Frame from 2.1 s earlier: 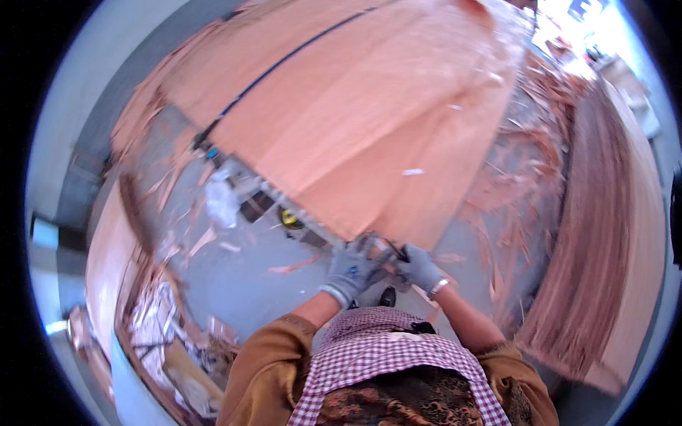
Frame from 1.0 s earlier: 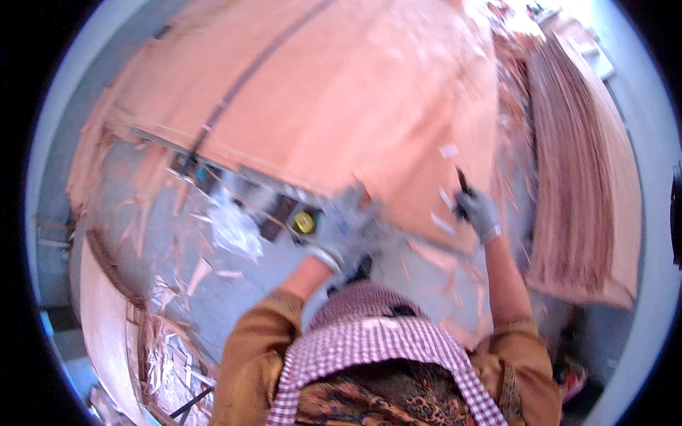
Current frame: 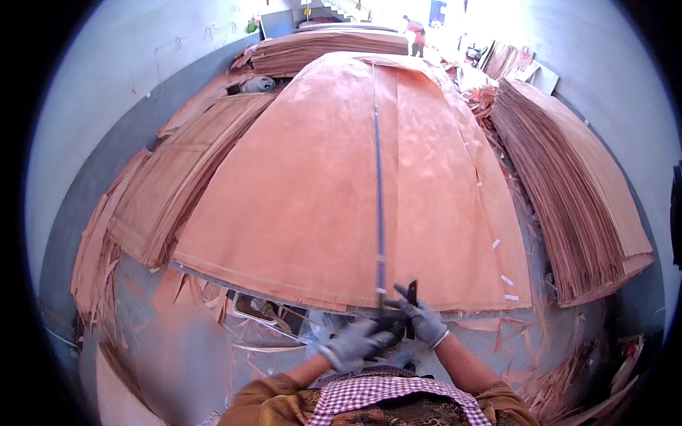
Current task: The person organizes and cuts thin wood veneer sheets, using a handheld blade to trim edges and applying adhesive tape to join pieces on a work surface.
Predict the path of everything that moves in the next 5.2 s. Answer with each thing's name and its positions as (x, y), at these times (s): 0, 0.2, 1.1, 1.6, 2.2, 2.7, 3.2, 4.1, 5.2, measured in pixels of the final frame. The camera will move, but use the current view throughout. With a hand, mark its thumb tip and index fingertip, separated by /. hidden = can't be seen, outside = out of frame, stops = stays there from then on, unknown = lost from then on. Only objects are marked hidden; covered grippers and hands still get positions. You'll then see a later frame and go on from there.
blue telescopic rod: (379, 186) (406, 184) (417, 206) (399, 195) (300, 196) (203, 241) (368, 332) (485, 413) (654, 277)
black handheld blade: (412, 295) (445, 297) (448, 351) (417, 346) (367, 374) (336, 385) (375, 372) (537, 365) (659, 268)
large joined veneer sheet: (346, 170) (346, 170) (287, 199) (279, 172) (318, 179) (328, 180) (317, 166) (509, 226) (621, 216)
left hand: (390, 337)/(388, 328) (390, 362)/(394, 355) (179, 260)/(183, 259) (181, 232)/(179, 234) (291, 282)/(290, 281) (255, 240)/(244, 233) (243, 186)/(256, 181) (519, 283)/(515, 258) (585, 266)/(575, 264)
right hand: (403, 303)/(397, 290) (434, 303)/(426, 303) (428, 357)/(429, 352) (402, 350)/(403, 348) (353, 373)/(356, 376) (321, 392)/(325, 383) (356, 374)/(376, 358) (529, 377)/(526, 357) (655, 269)/(655, 264)

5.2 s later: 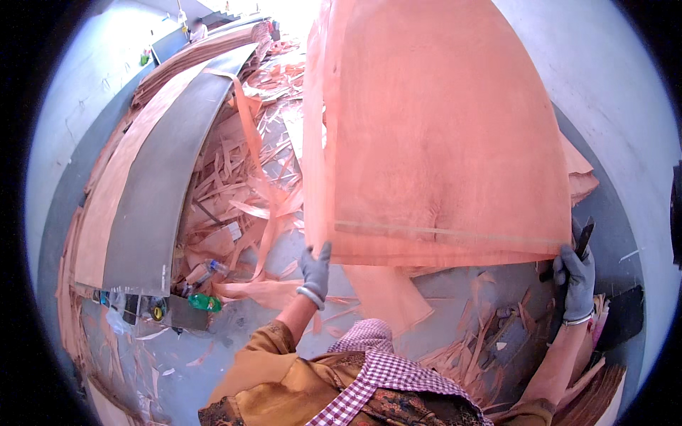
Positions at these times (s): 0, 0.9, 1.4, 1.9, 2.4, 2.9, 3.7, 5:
blue telescopic rod: (554, 271) (571, 195) (578, 195) (567, 185) (570, 185) (578, 192) (581, 196) (566, 172)
black handheld blade: (584, 240) (564, 157) (570, 162) (560, 152) (561, 154) (568, 161) (570, 161) (569, 171)
large joined veneer sheet: (432, 133) (448, 114) (463, 122) (458, 117) (457, 122) (461, 129) (468, 152) (473, 122)
left hand: (330, 246)/(317, 243) (398, 209)/(396, 205) (467, 185)/(456, 177) (455, 185)/(443, 181) (431, 185)/(409, 196) (426, 210)/(417, 209) (409, 209)/(405, 210) (491, 202)/(483, 188)
right hand: (567, 244)/(569, 227) (560, 162)/(556, 155) (566, 167)/(563, 159) (557, 158)/(553, 150) (558, 157)/(557, 158) (566, 165)/(563, 162) (567, 166)/(565, 165) (566, 175)/(567, 179)

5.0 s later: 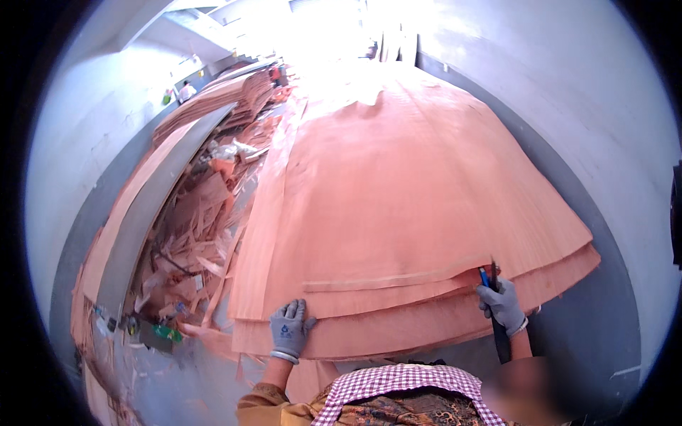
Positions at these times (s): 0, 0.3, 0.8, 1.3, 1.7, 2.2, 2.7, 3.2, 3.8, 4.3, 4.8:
blue telescopic rod: (485, 280) (505, 272) (576, 257) (449, 165) (259, 231) (180, 258) (166, 298) (113, 308) (97, 303) (88, 308) (85, 285)
black handheld blade: (494, 276) (519, 265) (591, 289) (526, 271) (301, 281) (189, 310) (178, 319) (118, 347) (97, 333) (97, 307) (100, 300)
large joined veneer sheet: (389, 186) (385, 187) (408, 195) (379, 118) stops
medium-width veneer sheet: (123, 202) (123, 202) (123, 202) (123, 202) (123, 202) (123, 202) (123, 202) (123, 202) (123, 202) (123, 202) (88, 267)
left hand: (314, 321)/(301, 303) (315, 321)/(303, 304) (315, 322)/(303, 304) (316, 319)/(304, 302) (238, 410)/(237, 404) (183, 411)/(183, 407) (180, 408)/(182, 410) (150, 420)/(149, 420) (106, 382)/(108, 386) (94, 365)/(96, 369) (88, 338)/(90, 340)
right hand: (481, 287)/(485, 292) (503, 278)/(500, 282) (588, 292)/(591, 291) (516, 280)/(514, 288) (291, 280)/(286, 290) (184, 314)/(185, 316) (175, 325)/(176, 327) (116, 352)/(118, 353) (95, 332)/(95, 334) (97, 308)/(97, 312) (100, 300)/(100, 301)

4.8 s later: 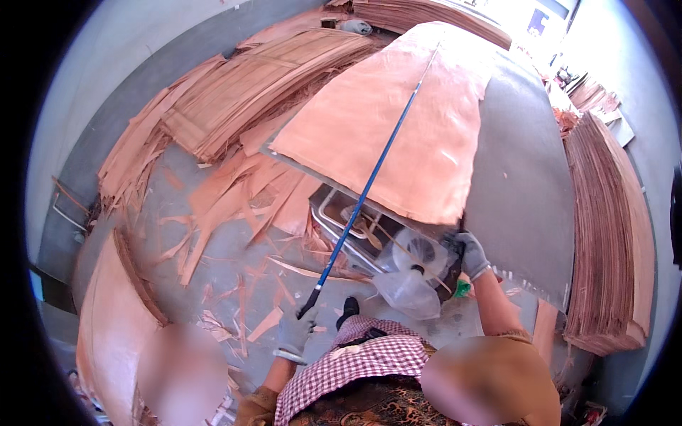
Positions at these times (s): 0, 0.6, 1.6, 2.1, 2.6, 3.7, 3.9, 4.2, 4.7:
blue telescopic rod: (382, 160) (367, 108) (330, 197) (375, 239) (387, 262) hidden hidden hidden (329, 226)
black handheld blade: (461, 232) (404, 123) (385, 160) (399, 193) (419, 213) hidden hidden hidden (368, 190)
medium-width veneer sheet: (405, 122) (384, 112) (368, 103) (388, 114) (396, 105) hidden hidden (396, 89) (379, 82)
long narrow veneer strip: (272, 126) (272, 126) (272, 126) (272, 126) (272, 126) (261, 129) (265, 115) (269, 81) (307, 52)
left hand: (315, 311)/(313, 313) (331, 214)/(333, 219) (329, 199)/(333, 207) (246, 172)/(256, 176) (213, 164)/(219, 166) (247, 160)/(248, 162) (248, 148)/(250, 148) (247, 116)/(247, 116) (246, 30)/(246, 31)
right hand: (460, 232)/(452, 230) (392, 138)/(395, 133) (375, 166)/(384, 165) (381, 200)/(397, 191) (401, 216)/(422, 207) unknown

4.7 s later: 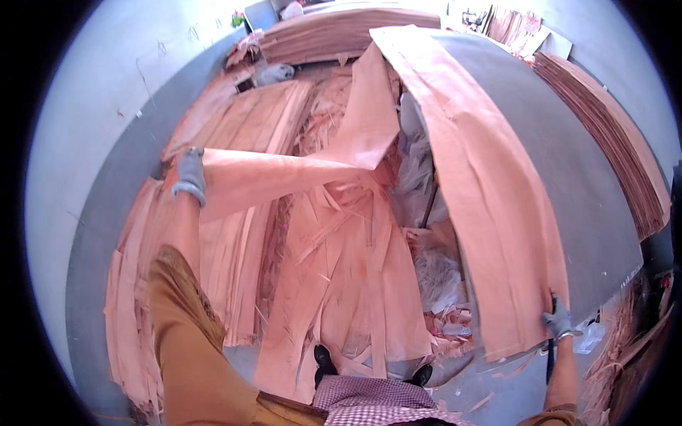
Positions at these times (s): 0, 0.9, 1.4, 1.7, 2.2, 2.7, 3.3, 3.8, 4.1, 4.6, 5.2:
blue telescopic rod: (551, 357) hidden hidden hidden (619, 337) (571, 159) (583, 211) (600, 218) (573, 213) (397, 276) (437, 348)
black handheld blade: (554, 306) hidden hidden hidden (619, 312) (621, 323) (615, 340) (626, 368) (594, 388) hidden hidden
medium-width veneer sheet: (490, 170) (465, 125) (477, 123) (491, 145) (538, 188) (567, 228) (541, 179) (534, 169) stops
long narrow veneer strip: (352, 154) (479, 213) (476, 224) (478, 231) (470, 229) (460, 238) (453, 229) (466, 197) stops
left hand: (198, 151)/(199, 153) (567, 361)/(572, 358) (580, 361)/(581, 358) (577, 370)/(575, 368) (582, 347)/(582, 345) (570, 345)/(569, 344) (586, 334)/(584, 332) (560, 371)/(561, 366) (503, 383)/(506, 376) (419, 284)/(421, 283) (455, 394)/(457, 396)
right hand: (544, 316)/(553, 296) (561, 333)/(566, 327) (579, 329)/(582, 324) (580, 330)/(582, 326) (613, 319)/(614, 307) (616, 326)/(618, 316) (609, 345)/(613, 338) (617, 366)/(617, 364) (579, 393)/(581, 390) outside outside

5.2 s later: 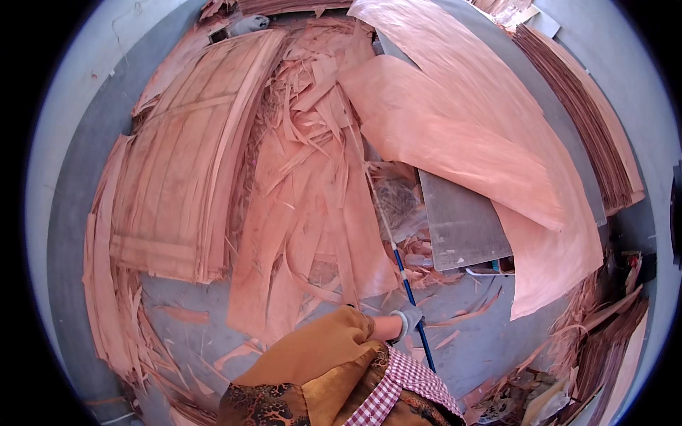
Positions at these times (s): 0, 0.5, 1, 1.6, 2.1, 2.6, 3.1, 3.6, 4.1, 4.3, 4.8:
blue telescopic rod: (401, 264) (412, 267) (392, 222) (483, 168) (562, 220) (581, 209) (595, 180) (570, 163) (570, 172) (571, 168) (587, 173)
black handheld blade: hidden hidden hidden (489, 389) (568, 340) (589, 309) (614, 253) (590, 241) (588, 245) (590, 252) (596, 242)
medium-width veneer sheet: (496, 112) (496, 112) (496, 112) (496, 112) (496, 112) (508, 200) (493, 197) (500, 169) (510, 171) (513, 166) (528, 171)
long narrow veneer strip: (426, 128) (426, 128) (414, 111) (472, 87) (546, 147) (567, 168) (578, 178) (577, 161) (558, 153) (559, 150) (567, 144)
left hand: (421, 315)/(423, 318) (426, 312)/(427, 313) (411, 260)/(410, 258) (497, 208)/(487, 207) (501, 275)/(497, 275) (531, 242)/(527, 242) (539, 234)/(536, 229) (551, 234)/(535, 225) (530, 247)/(517, 232) (529, 246)/(517, 230) (538, 198)/(525, 178)
right hand: (463, 411)/(466, 405) (477, 399)/(480, 393) (456, 401)/(460, 395) (477, 391)/(477, 384) (560, 346)/(556, 342) (582, 317)/(578, 315) (609, 259)/(606, 257) (586, 246)/(585, 243) (584, 250)/(583, 247) (585, 257)/(585, 256) (591, 242)/(590, 243)

